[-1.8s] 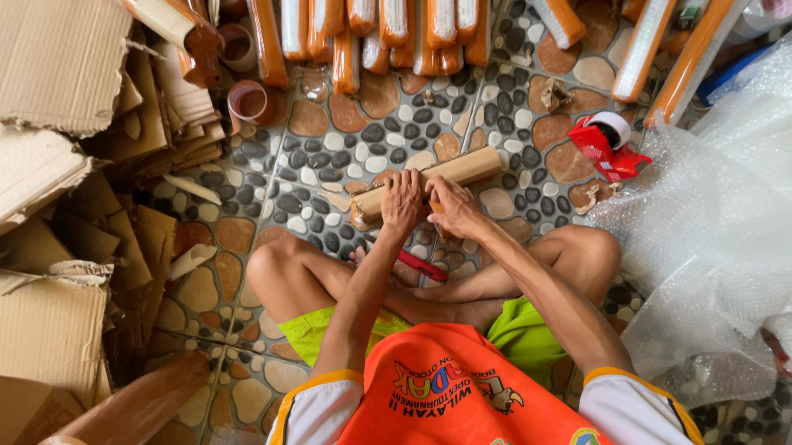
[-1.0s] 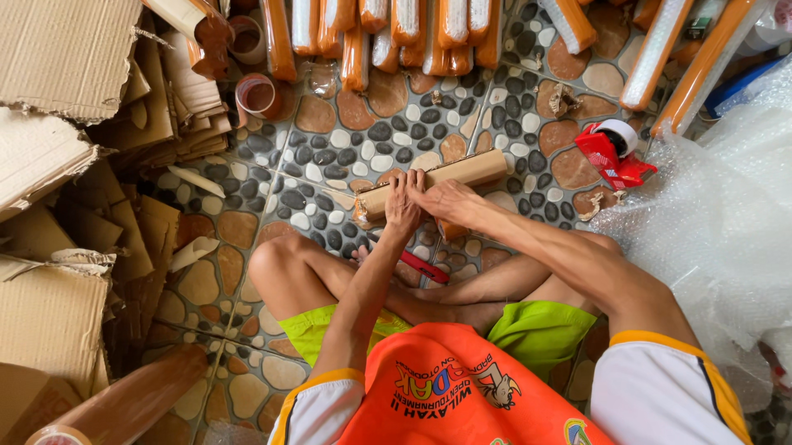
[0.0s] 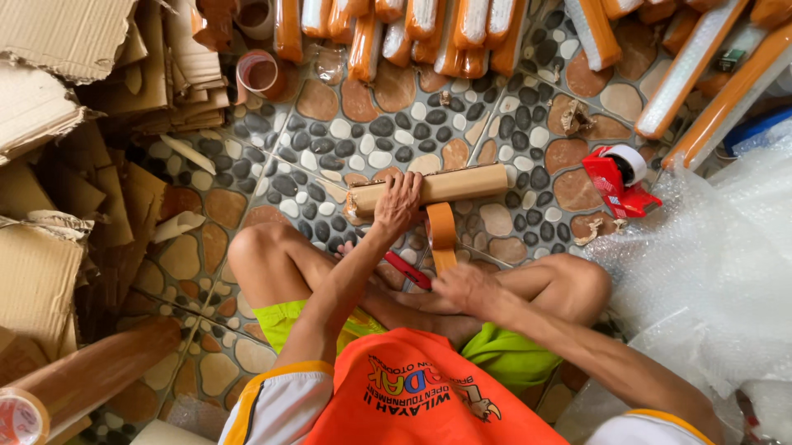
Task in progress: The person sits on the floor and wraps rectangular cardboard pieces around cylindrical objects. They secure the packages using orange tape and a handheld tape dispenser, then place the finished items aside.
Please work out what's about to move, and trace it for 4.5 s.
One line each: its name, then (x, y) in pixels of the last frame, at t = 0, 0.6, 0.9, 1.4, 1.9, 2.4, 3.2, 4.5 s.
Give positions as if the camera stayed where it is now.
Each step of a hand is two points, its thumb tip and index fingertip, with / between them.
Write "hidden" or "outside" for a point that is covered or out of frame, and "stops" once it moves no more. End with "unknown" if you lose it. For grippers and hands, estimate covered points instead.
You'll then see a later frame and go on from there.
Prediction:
cardboard-wrapped tube package: (428, 192) (417, 194) (421, 185) (423, 189) (431, 167) (438, 215) (400, 197) (362, 177)
orange tape roll: (441, 226) (447, 225) (447, 225) (445, 226) (468, 238) (453, 244) (480, 222) (445, 228)
left hand: (417, 199)/(420, 175) (438, 219)/(423, 182) (426, 205)/(421, 183) (418, 201)/(415, 179) (423, 223)/(406, 173) (435, 203)/(437, 196) (403, 197)/(396, 184) (283, 130)/(260, 118)
right hand: (438, 302)/(440, 284) (418, 182)/(413, 166) (419, 175)/(418, 169) (436, 214)/(455, 220) (451, 242)/(462, 247) (443, 236)/(449, 247) (455, 220)/(478, 229) (420, 222)/(445, 241)

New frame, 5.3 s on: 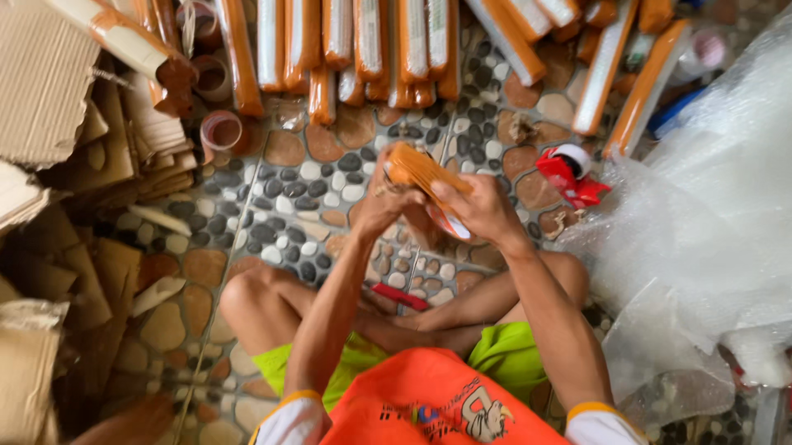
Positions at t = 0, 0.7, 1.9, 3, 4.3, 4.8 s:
cardboard-wrapped tube package: (408, 185) (357, 211) (439, 206) (421, 204) (113, 56) (134, 31)
orange tape roll: (450, 218) (446, 241) (339, 230) (303, 237) (305, 195) (308, 197)
rectangular cardboard sheet: (43, 87) (43, 87) (43, 87) (43, 87) (43, 87) outside
left hand: (429, 206)/(404, 147) (291, 171)/(264, 163) (364, 214)/(344, 215) (323, 223)/(323, 227) (304, 197)/(297, 195) (311, 187)/(306, 180)
right hand: (439, 195)/(454, 213) (427, 242)/(452, 250) (426, 234)/(426, 188) (370, 267)/(361, 242) (124, 136)/(73, 84) (84, 171)/(26, 131)

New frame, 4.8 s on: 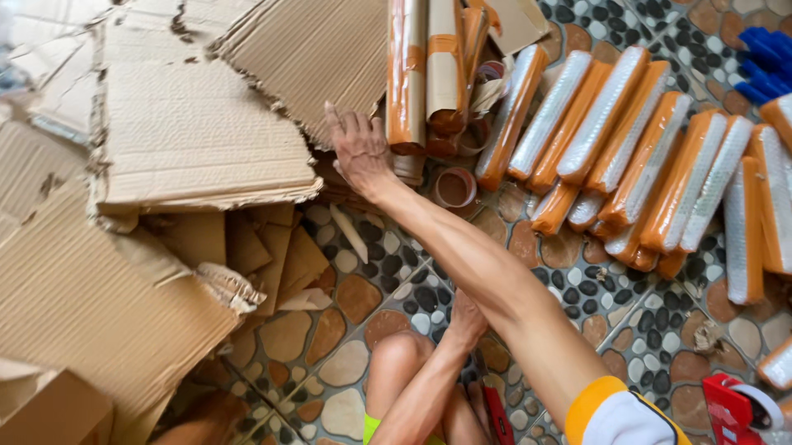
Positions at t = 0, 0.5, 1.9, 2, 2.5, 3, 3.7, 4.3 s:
orange tape roll: (485, 283) (485, 285) (464, 274) stops
rectangular cardboard sheet: (316, 59) (464, 171) (560, 348) (548, 349) (535, 352) (545, 358) (551, 363) (559, 358)
orange and white bubble-wrapped stick: (717, 183) (717, 183) (717, 183) (717, 183) (711, 208) (731, 304) (611, 347) (535, 372)
orange and white bubble-wrapped stick: (684, 180) (684, 180) (684, 180) (684, 180) (693, 193) (712, 286) (736, 355) (736, 355)
left hand: (495, 278)/(493, 267) (518, 305)/(496, 281) (526, 377)/(521, 374) (523, 378)/(513, 370) (528, 401)/(506, 369) (535, 417)/(521, 374) outside/(571, 418) (571, 413)/(568, 405)
right hand: (328, 158)/(322, 106) (579, 272)/(597, 265) (579, 399)/(584, 403) (559, 402)/(571, 404) (652, 209)/(704, 204) (714, 358)/(724, 328) (633, 427)/(641, 390) (574, 416)/(569, 391)

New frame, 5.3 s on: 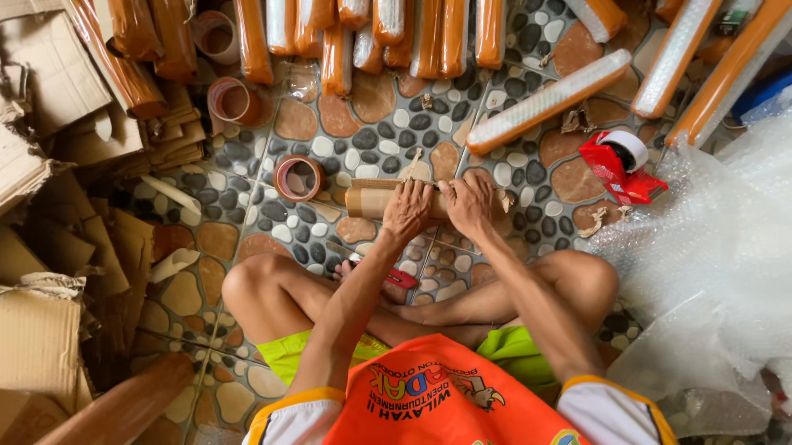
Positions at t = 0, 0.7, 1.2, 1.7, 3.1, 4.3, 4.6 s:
orange tape roll: (298, 178) (298, 178) (298, 178) (298, 178) (430, 232) stops
rectangular cardboard sheet: (427, 200) (433, 183) (376, 212) (387, 190) (401, 204) stops
orange and white bubble-wrapped stick: (427, 200) (433, 183) (378, 208) (396, 186) (403, 203) stops
left hand: (440, 220)/(432, 194) (450, 211)/(422, 193) (352, 207)/(411, 213) (416, 211)/(386, 181) (414, 222)/(400, 195) (413, 217)/(401, 191) (409, 211)/(402, 190)
right hand: (439, 188)/(452, 192) (466, 194)/(471, 193) (418, 230)/(410, 238) (491, 180)/(513, 159) (431, 249)/(448, 217) (447, 229)/(439, 218) (441, 259)/(434, 236)

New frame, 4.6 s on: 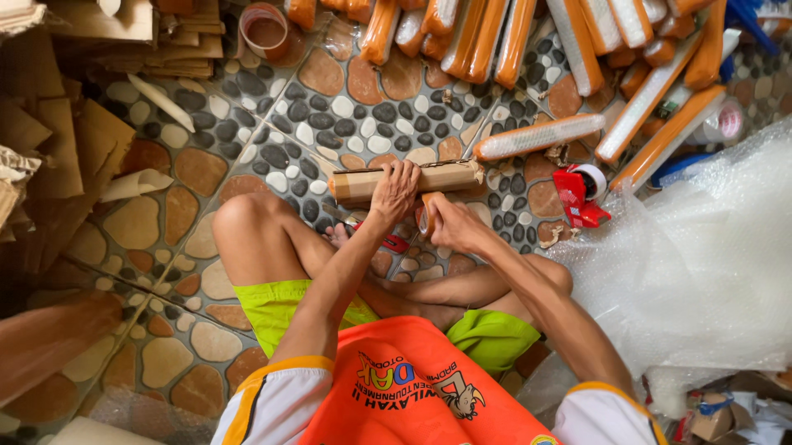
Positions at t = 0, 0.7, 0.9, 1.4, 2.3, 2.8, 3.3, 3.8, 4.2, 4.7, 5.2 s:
orange tape roll: (428, 215) (431, 215) (434, 216) (432, 215) (429, 180) (475, 240) (408, 227) (461, 212) (472, 190) (510, 217) (460, 205)
rectangular cardboard sheet: (406, 182) (407, 183) (409, 184) (396, 188) (404, 173) (455, 233) (408, 184) (385, 187) (387, 182) (480, 168) (376, 153)
orange and white bubble-wrapped stick: (406, 182) (407, 183) (409, 184) (396, 188) (404, 173) (455, 233) (408, 184) (385, 187) (387, 182) (480, 168) (376, 153)
left hand: (416, 190)/(416, 169) (417, 190)/(415, 170) (424, 199)/(416, 172) (415, 197)/(425, 173) (409, 219)/(415, 162) (472, 255)/(464, 214) (430, 210)/(414, 181) (407, 191)/(389, 180) (444, 201)/(440, 179) (501, 191)/(496, 134) (287, 104)/(319, 89)
right hand: (436, 240)/(435, 218) (443, 247)/(437, 242) (452, 269)/(449, 273) (407, 170)/(409, 164) (411, 183)/(419, 195) (460, 249)/(465, 256) (416, 206)/(405, 215) (437, 230)/(444, 220) (448, 199)/(463, 201) (508, 202)/(506, 212) (432, 205)/(454, 221)

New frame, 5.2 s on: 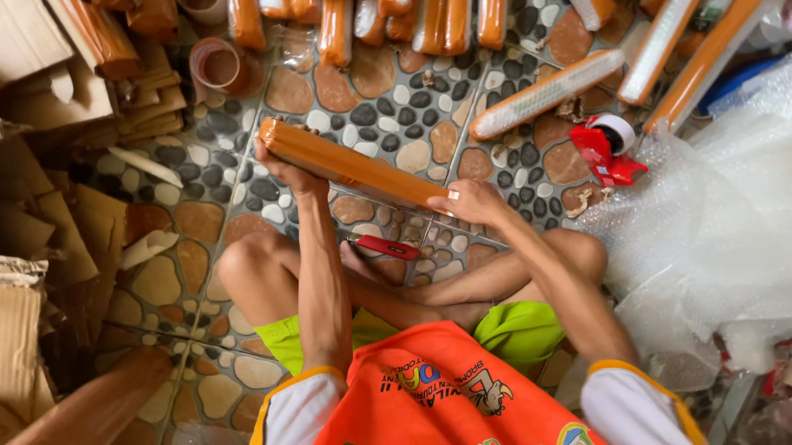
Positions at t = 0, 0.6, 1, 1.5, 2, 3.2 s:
orange tape roll: (458, 200) (492, 197) (481, 173) (462, 208) (423, 249) (330, 195)
rectangular cardboard sheet: (355, 167) (377, 153) (438, 149) (369, 170) (416, 117) (473, 202)
orange and white bubble-wrapped stick: (355, 167) (377, 153) (438, 149) (369, 170) (416, 117) (473, 202)
left hand: (248, 144)/(279, 116) (449, 211)/(465, 158) (465, 181)/(440, 98) (302, 120)/(264, 96) (445, 187)/(414, 168) (364, 184)/(360, 182)
right hand: (427, 208)/(456, 216) (483, 214)/(480, 202) (463, 155)/(474, 177) (436, 218)/(458, 219) (417, 230)/(426, 245) (408, 245)/(404, 211)

